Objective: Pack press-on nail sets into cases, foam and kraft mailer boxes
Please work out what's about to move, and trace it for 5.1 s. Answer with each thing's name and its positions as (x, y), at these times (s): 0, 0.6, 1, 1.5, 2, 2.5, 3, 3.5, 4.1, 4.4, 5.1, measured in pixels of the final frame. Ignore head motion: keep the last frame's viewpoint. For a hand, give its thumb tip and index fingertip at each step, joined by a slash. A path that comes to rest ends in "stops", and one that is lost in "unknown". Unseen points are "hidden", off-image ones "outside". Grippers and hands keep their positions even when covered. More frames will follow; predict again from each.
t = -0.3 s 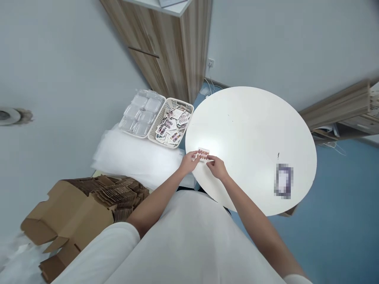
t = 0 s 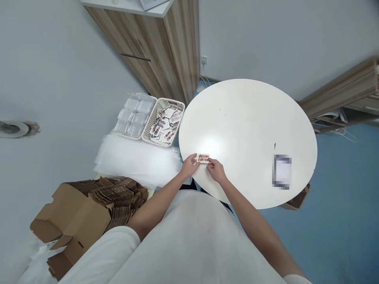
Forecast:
card of red press-on nails: (203, 159) (203, 158) (201, 157) (197, 153) (195, 150) (192, 146) (191, 142) stops
left hand: (199, 163)/(197, 155) (197, 160)/(203, 154) (193, 159)/(201, 155) (191, 163)/(196, 158) (188, 160)/(193, 154) (186, 158)/(189, 151) (186, 155)/(188, 146) (185, 159)/(187, 150) (182, 169)/(183, 162) (162, 175)/(163, 166) (128, 162)/(126, 150)
right hand: (209, 167)/(207, 159) (205, 171)/(204, 162) (202, 170)/(201, 162) (200, 165)/(199, 159) (199, 163)/(198, 156) (193, 161)/(194, 153) (192, 157)/(193, 149) (197, 160)/(197, 152) (200, 171)/(196, 165) (185, 177)/(181, 172) (146, 155)/(144, 149)

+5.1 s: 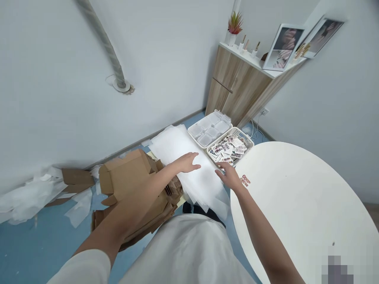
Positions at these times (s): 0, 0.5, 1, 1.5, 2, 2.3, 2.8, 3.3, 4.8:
clear hinged plastic case: hidden (204, 126) (203, 126) (209, 129) (245, 197) (274, 247) (307, 262) (308, 263) (303, 262)
left hand: (200, 167)/(199, 155) (200, 121)/(198, 122) (197, 119)/(199, 123) (205, 125)/(204, 123) (239, 196)/(238, 186) (272, 243)/(267, 236) (306, 267)/(295, 257) (310, 257)/(300, 243) (297, 276)/(305, 248)
right hand: (217, 171)/(216, 164) (210, 128)/(211, 127) (205, 129)/(207, 126) (215, 134)/(217, 134) (259, 201)/(258, 201) (293, 249)/(287, 246) outside/(310, 274) (323, 281)/(314, 267) (301, 282)/(313, 258)

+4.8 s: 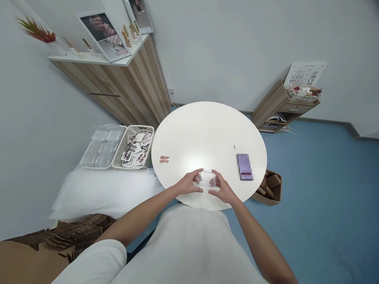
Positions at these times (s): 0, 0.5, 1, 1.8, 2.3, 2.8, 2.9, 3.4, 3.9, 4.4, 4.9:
clear hinged plastic case: (207, 180) (208, 180) (208, 177) (208, 176) (207, 179) (209, 177) (210, 178) (208, 178) (207, 179) (207, 177) (208, 171)
left hand: (203, 193)/(204, 171) (204, 192)/(205, 170) (204, 190)/(205, 168) (205, 188)/(206, 167) (202, 184)/(201, 178) (203, 189)/(202, 183) (203, 188)/(203, 183) (201, 185)/(199, 179) (201, 186)/(201, 182) (201, 189)/(199, 182) (203, 184)/(202, 177)
right hand: (210, 192)/(212, 171) (211, 192)/(212, 175) (212, 190)/(212, 174) (212, 188)/(213, 173) (214, 179)/(213, 174) (217, 169)/(211, 176) (219, 170)/(210, 173) (210, 188)/(213, 180) (207, 188)/(210, 184) (211, 190)/(215, 183) (212, 185)/(213, 179)

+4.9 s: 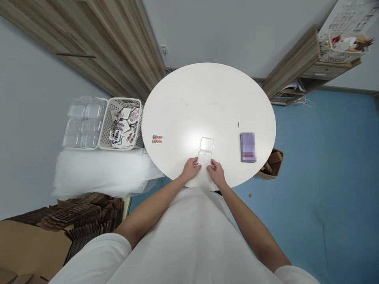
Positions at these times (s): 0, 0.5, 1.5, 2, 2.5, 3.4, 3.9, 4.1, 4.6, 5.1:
card of red press-on nails: (157, 139) (157, 139) (157, 139) (157, 140) (157, 140) (166, 147) (196, 160) (203, 160) (206, 155) (206, 155)
left hand: (200, 165)/(199, 158) (201, 162)/(199, 155) (156, 150)/(157, 144) (155, 145)/(154, 134) (153, 145)/(155, 136) (161, 153)/(162, 140) (190, 166)/(193, 153) (198, 167)/(200, 153) (200, 162)/(203, 149) (200, 161)/(203, 149)
right hand: (209, 167)/(210, 160) (210, 164)/(210, 156) (182, 159)/(183, 156) (162, 146)/(165, 135) (163, 146)/(165, 135) (171, 154)/(173, 140) (201, 167)/(202, 154) (207, 168)/(209, 155) (210, 162)/(211, 151) (209, 161)/(211, 150)

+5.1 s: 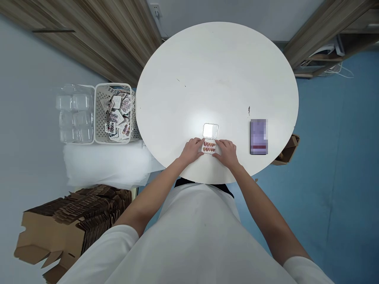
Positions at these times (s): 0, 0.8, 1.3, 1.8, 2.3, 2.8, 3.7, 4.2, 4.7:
card of red press-on nails: (209, 147) (208, 146) (203, 157) (200, 167) (200, 173) (204, 170) (216, 157) (223, 154) (221, 151)
clear hinged plastic case: (210, 138) (209, 139) (204, 150) (202, 158) (202, 163) (207, 160) (216, 156) (223, 153) (221, 151)
left hand: (203, 154)/(206, 140) (199, 151)/(200, 142) (198, 158)/(201, 150) (192, 165)/(197, 154) (192, 173)/(196, 160) (196, 169)/(199, 159) (207, 156)/(208, 149) (215, 160)/(214, 151) (215, 157)/(214, 157)
right hand: (213, 154)/(215, 141) (211, 153)/(219, 139) (213, 163)/(215, 148) (213, 172)/(217, 157) (213, 163)/(213, 154) (218, 161)/(219, 152) (229, 162)/(228, 155) (232, 159)/(233, 153) (228, 156)/(232, 151)

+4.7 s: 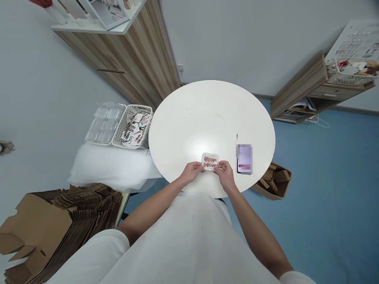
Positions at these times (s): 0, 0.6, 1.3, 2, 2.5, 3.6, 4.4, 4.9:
card of red press-on nails: (210, 162) (200, 160) (161, 143) (158, 135) stops
clear hinged plastic case: (210, 162) (200, 159) (161, 143) (158, 135) stops
left hand: (205, 167)/(205, 168) (193, 164)/(194, 158) (156, 146)/(158, 142) (156, 141)/(154, 135) (155, 140)/(153, 134) (156, 144)/(152, 137) (121, 164)/(122, 164) (121, 167)/(123, 166)
right hand: (215, 167)/(220, 164) (204, 165)/(209, 161) (161, 151)/(168, 143) (157, 143)/(165, 134) (157, 143)/(165, 133) (163, 153)/(171, 144) (135, 170)/(136, 162) (125, 175)/(127, 162)

